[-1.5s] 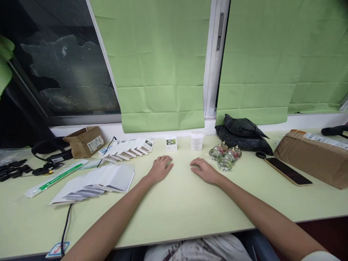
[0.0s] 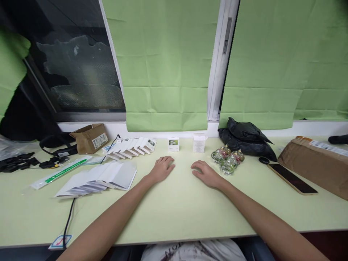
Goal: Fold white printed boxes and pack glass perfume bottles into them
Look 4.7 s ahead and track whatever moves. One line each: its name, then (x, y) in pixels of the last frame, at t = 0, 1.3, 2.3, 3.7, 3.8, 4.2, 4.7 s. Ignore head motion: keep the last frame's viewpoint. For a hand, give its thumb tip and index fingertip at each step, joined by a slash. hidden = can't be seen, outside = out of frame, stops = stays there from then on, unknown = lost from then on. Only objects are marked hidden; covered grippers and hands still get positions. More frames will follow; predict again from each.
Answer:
green glass perfume bottle: (227, 167) (227, 167) (225, 169) (186, 168) (185, 168) (181, 165) (181, 166)
silver bottle cap: hidden hidden hidden (223, 172) (223, 172) (213, 170) (201, 167)
left hand: (174, 164)/(174, 162) (173, 165)/(174, 161) (174, 166)/(174, 161) (187, 173)/(185, 172) (186, 172)/(183, 171) (182, 169)/(177, 169) (182, 169)/(178, 168)
right hand: (194, 171)/(191, 169) (196, 166)/(194, 158) (222, 151)/(225, 155) (192, 171)/(188, 162) (195, 168)/(191, 164) (213, 160)/(217, 164) (197, 166)/(200, 171)

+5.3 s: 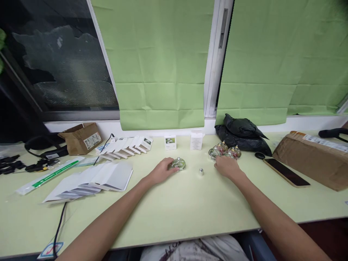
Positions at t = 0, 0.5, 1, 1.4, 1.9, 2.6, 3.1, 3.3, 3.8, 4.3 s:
small spray pump with tube: (223, 169) (223, 168) (203, 154) (187, 148) (186, 154) (181, 158) stops
right hand: (219, 163)/(219, 163) (224, 168)/(226, 165) (204, 156)/(204, 157) (187, 148)/(185, 149) (186, 156)/(184, 155) (185, 159)/(182, 159) stops

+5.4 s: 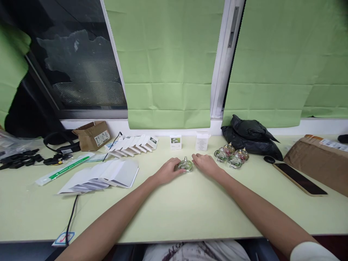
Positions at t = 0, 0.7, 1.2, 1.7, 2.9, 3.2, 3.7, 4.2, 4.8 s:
silver bottle cap: hidden (195, 170) (195, 170) (190, 154) (186, 157) stops
right hand: (194, 160)/(195, 160) (193, 162)/(196, 164) (196, 173)/(197, 170) (192, 157)/(190, 156) (189, 158)/(182, 155) (189, 158)/(182, 155) (189, 159)/(185, 156) stops

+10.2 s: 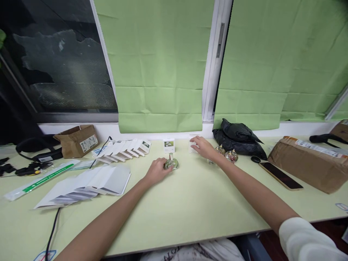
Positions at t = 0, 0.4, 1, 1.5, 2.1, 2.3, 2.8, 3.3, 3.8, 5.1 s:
white printed box: (194, 145) (194, 144) (195, 144) (190, 150) (190, 160) (190, 160) (189, 162) (184, 164) (183, 165) (186, 164)
left hand: (172, 166)/(167, 169) (172, 166)/(167, 169) (171, 167)/(167, 168) (173, 166)/(168, 167) (174, 168)/(171, 163) (174, 168)/(171, 159) (182, 173)/(178, 165) (180, 173)/(178, 167) (176, 171)/(175, 168) (179, 173)/(181, 165)
right hand: (192, 146)/(189, 142) (198, 140)/(196, 135) (198, 141)/(196, 138) (195, 146)/(193, 146) (195, 154)/(191, 152) (195, 155)/(192, 153) (195, 157)/(192, 158) (194, 165)/(189, 166) (194, 165)/(189, 169) (196, 165)/(190, 169)

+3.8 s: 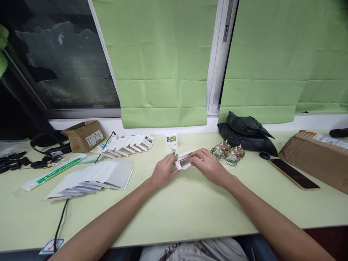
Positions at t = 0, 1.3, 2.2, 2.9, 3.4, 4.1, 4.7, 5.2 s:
green glass perfume bottle: (175, 156) (175, 156) (172, 159) (172, 158) (172, 158) (179, 149) (181, 155) (183, 153)
silver bottle cap: (174, 151) (174, 151) (174, 151) (174, 151) (174, 151) (170, 145) (179, 148) (180, 145)
left hand: (178, 167)/(177, 163) (181, 169)/(183, 160) (178, 163)/(177, 156) (176, 160)/(174, 154) (176, 161)/(175, 156) (177, 152)/(174, 152) (182, 157)/(181, 150) (184, 154)/(185, 148)
right hand: (196, 162)/(190, 165) (198, 162)/(192, 165) (195, 163)/(189, 160) (193, 161)/(192, 157) (193, 162)/(191, 161) (190, 164)/(187, 162) (190, 163)/(191, 155) (191, 160)/(189, 150)

